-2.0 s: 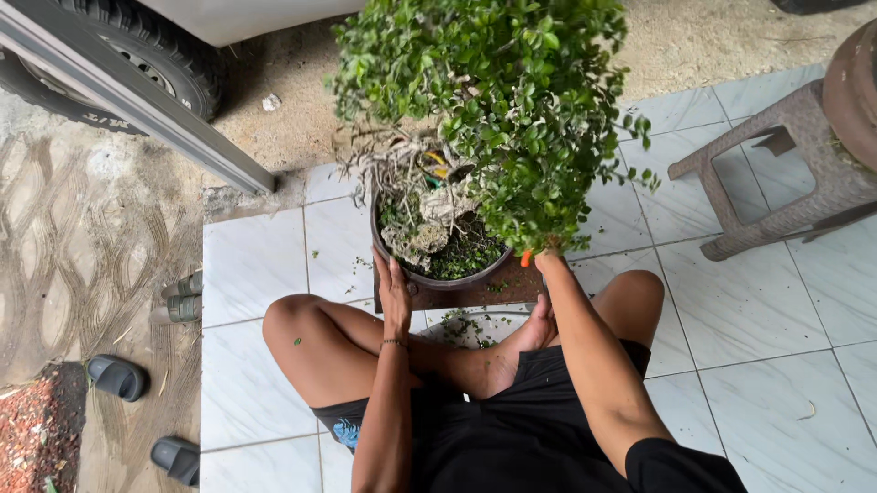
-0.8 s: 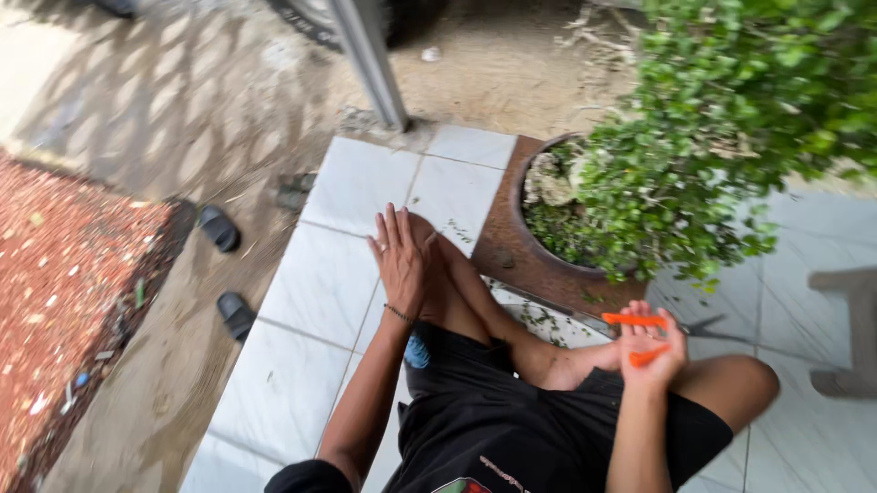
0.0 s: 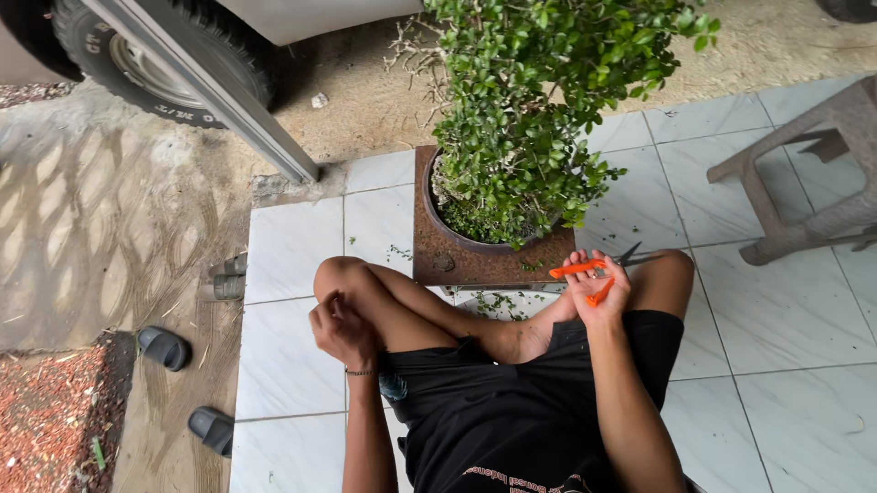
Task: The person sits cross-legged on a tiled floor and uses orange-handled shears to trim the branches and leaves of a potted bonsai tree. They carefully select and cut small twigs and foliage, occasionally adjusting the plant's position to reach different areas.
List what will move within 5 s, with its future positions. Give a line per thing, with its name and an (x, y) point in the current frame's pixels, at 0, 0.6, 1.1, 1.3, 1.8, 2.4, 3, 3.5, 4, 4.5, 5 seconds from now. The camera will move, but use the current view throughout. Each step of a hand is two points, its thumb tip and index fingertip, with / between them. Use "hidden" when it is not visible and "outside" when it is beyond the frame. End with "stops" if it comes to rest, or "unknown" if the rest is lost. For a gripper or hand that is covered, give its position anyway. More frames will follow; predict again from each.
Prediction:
orange-handled shears: (598, 271) (619, 273) (605, 299) (577, 268) (550, 244) (555, 241) (551, 241) (581, 261) (620, 272) (696, 201) (687, 186)
left hand: (336, 297)/(337, 292) (311, 342)/(297, 339) (462, 343)/(468, 315) (494, 369)/(502, 356) (493, 358)/(501, 342) stops
right hand: (606, 258)/(596, 255) (617, 265)/(605, 245) (607, 305)/(570, 317) (579, 273)/(553, 296) (557, 244)/(525, 273) (565, 238)/(531, 271) (561, 244)/(530, 276) (559, 269)/(552, 273) (614, 281)/(609, 262) (760, 234)/(761, 237) (764, 220)/(762, 227)

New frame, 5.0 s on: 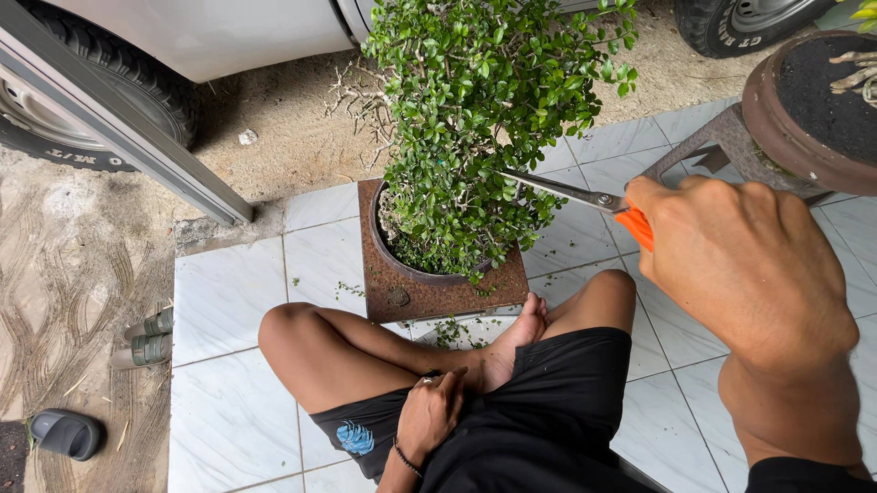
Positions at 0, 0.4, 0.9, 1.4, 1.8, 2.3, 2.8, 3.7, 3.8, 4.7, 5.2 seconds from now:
orange-handled shears: (606, 203) (662, 201) (641, 188) (621, 168) (647, 172) (681, 209) (614, 191) (600, 183) (601, 183) (611, 192) (577, 186)
right hand: (674, 224)/(673, 230) (701, 224)/(732, 224) (721, 208)/(721, 205) (728, 185)/(717, 180) (754, 186)/(730, 174) (706, 225)/(726, 226) (622, 204)/(648, 213) (664, 202)/(656, 202) (666, 190)/(651, 199) (668, 186)/(661, 210) (631, 176)/(629, 201)

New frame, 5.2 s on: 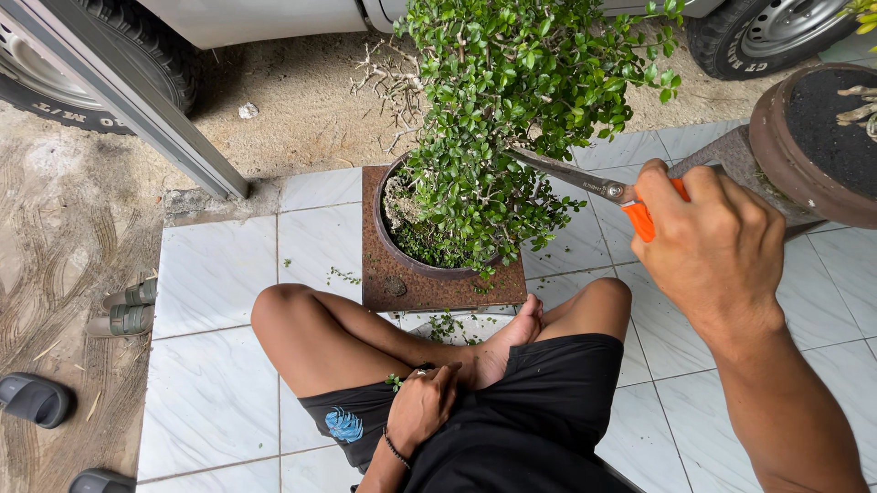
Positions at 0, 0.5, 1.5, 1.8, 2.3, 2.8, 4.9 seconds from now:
orange-handled shears: (607, 189) (601, 186) (612, 230) (560, 246) (545, 236) (551, 244) hidden
left hand: (455, 384)/(459, 365) (455, 384)/(460, 364) (454, 383)/(461, 361) (447, 308)/(453, 278) (464, 189)/(461, 168) (457, 193)/(457, 180) (470, 318)/(473, 308)
right hand: (663, 184)/(660, 208) (658, 192)/(644, 203) (596, 242)/(617, 238) (549, 264)/(552, 268) (531, 253)/(539, 260) (530, 265)/(540, 267) unknown

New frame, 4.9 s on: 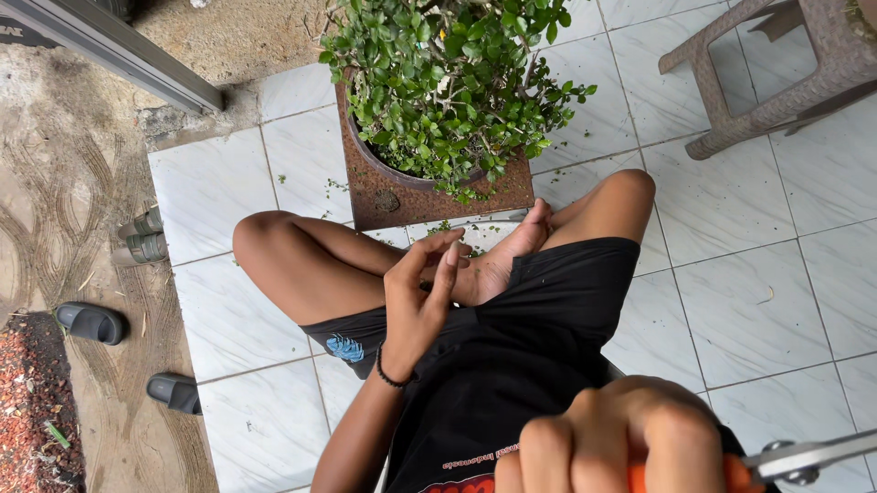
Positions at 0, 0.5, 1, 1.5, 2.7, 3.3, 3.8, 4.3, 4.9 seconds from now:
orange-handled shears: hidden (604, 228) (531, 204) (536, 191) (549, 201) (577, 210) (558, 205) (547, 212) (584, 219)
left hand: (454, 252)/(459, 238) (433, 204)/(434, 194) (424, 209)/(432, 195) (426, 213)/(429, 203) (455, 220)/(450, 202) (351, 205)/(350, 189) (333, 206)/(328, 194) (305, 212)/(299, 199) (272, 193)/(251, 177)

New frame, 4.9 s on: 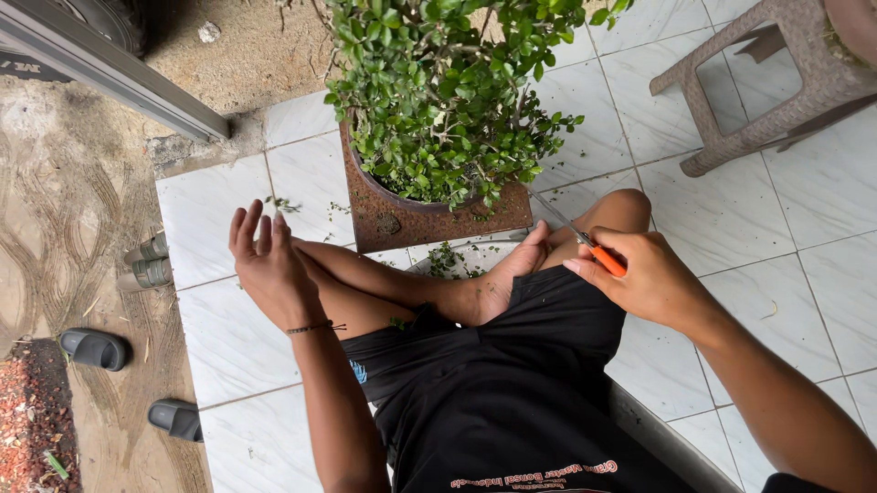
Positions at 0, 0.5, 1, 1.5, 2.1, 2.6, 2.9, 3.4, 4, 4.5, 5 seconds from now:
orange-handled shears: (581, 237) (569, 239) (566, 265) (567, 262) (554, 276) (528, 264) (528, 262) (531, 268) (529, 268) (588, 271) (584, 286)
left hand: (277, 218)/(257, 203) (374, 221)/(366, 204) (415, 220)/(418, 209) (419, 223)/(421, 210) (464, 212)/(463, 188) (455, 188)/(457, 203) (459, 190)/(459, 200) (459, 190)/(465, 191) (461, 194)/(469, 182) (469, 214)/(457, 187) (366, 225)/(369, 194)
right hand: (577, 260)/(590, 262) (563, 262)/(586, 271) (543, 279)/(546, 309) (545, 277)/(557, 311) (540, 290)/(549, 292) (510, 278)/(511, 293) (506, 273)/(507, 290) (506, 277)/(508, 299) (501, 279)/(508, 309) (556, 287)/(562, 273) (564, 304)/(566, 282)

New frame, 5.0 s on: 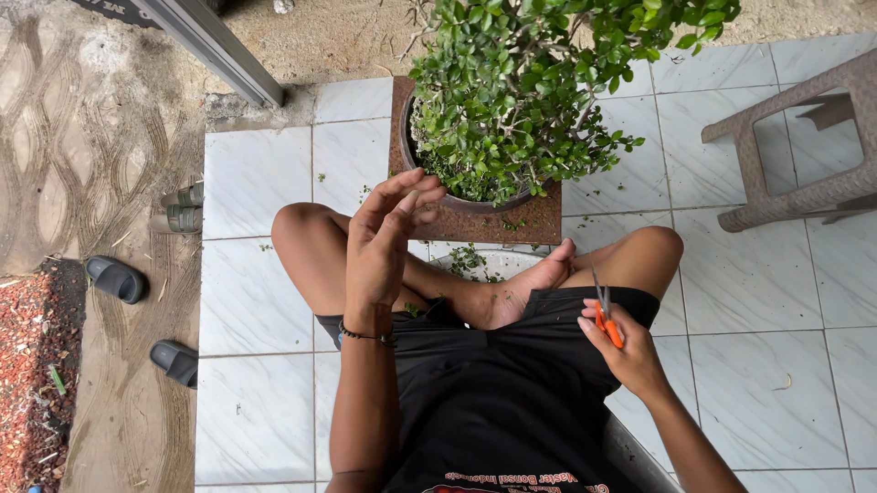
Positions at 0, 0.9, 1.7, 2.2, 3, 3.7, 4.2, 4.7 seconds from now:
orange-handled shears: (604, 310) (507, 291) (507, 276) (523, 273) stops
left hand: (414, 201)/(422, 172) (451, 187)/(451, 171) (453, 189)/(451, 175) (465, 196)/(467, 181) (468, 198)/(470, 187) (463, 195)/(474, 182) stops
right hand: (581, 323)/(586, 302) (505, 300)/(494, 336) (498, 276)/(490, 314) (516, 284)/(525, 324) (517, 279)/(529, 300) (529, 283)/(508, 325) (534, 272)/(509, 323) (537, 274)/(509, 324)

